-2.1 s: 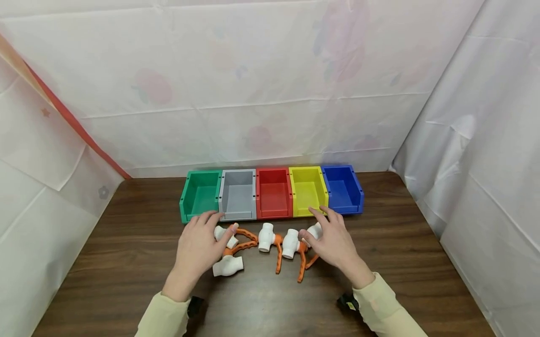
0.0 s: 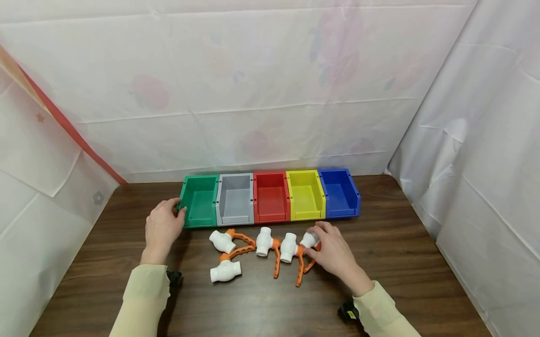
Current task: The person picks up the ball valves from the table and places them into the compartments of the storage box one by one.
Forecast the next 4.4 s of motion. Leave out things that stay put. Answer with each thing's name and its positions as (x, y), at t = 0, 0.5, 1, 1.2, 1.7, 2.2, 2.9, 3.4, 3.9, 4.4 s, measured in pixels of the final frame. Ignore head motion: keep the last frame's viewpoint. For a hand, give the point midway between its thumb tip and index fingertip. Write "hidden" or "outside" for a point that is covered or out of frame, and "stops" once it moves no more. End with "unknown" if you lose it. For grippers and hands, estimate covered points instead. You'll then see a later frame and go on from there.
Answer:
white ball valve with orange handle: (310, 241) (310, 241) (311, 239) (311, 239) (313, 239) (320, 230) (332, 207) (337, 195) (339, 188) (338, 183)
right hand: (300, 243) (300, 242) (300, 242) (300, 242) (302, 241) (309, 231) (321, 208) (326, 199) (329, 192) (329, 188)

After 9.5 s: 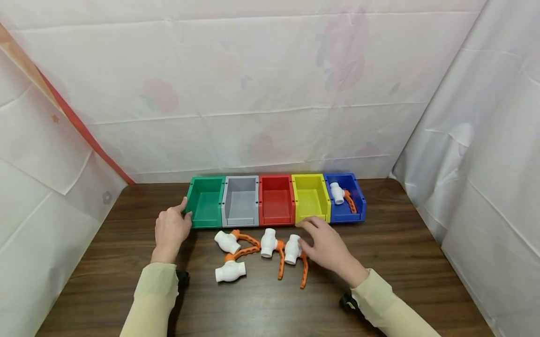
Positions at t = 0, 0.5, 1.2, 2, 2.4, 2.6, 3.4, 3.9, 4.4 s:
white ball valve with orange handle: (294, 251) (294, 251) (292, 250) (296, 247) (300, 241) (301, 237) (310, 212) (310, 200) (309, 194)
right hand: (291, 234) (281, 254) (280, 255) (283, 253) (285, 248) (288, 244) (297, 218) (299, 206) (298, 200)

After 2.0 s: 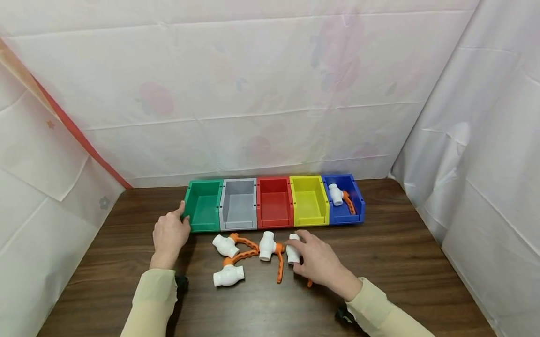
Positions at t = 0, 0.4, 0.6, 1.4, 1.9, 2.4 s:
white ball valve with orange handle: (294, 250) (298, 243) (300, 240) (308, 214) (309, 202) (307, 196)
right hand: (281, 256) (284, 251) (287, 246) (296, 220) (297, 208) (296, 202)

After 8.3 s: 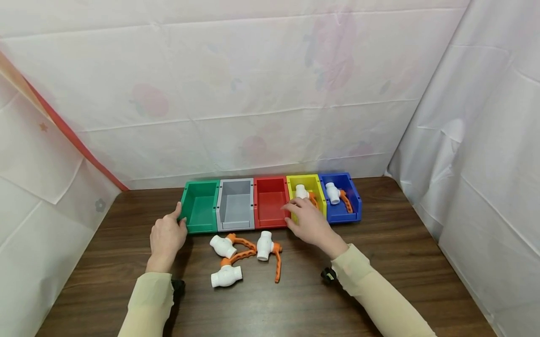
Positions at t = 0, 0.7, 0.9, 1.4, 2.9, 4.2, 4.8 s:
white ball valve with orange handle: (267, 247) (267, 247) (267, 247) (267, 247) (266, 247) (267, 228) (267, 211)
right hand: (276, 216) (261, 234) (257, 240) (252, 249) (252, 254) (255, 236) (256, 216)

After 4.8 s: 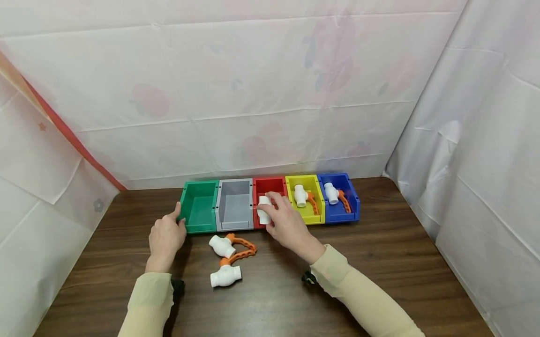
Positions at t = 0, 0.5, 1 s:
white ball valve with orange handle: (266, 211) (265, 198) (267, 190)
right hand: (255, 216) (256, 203) (254, 195)

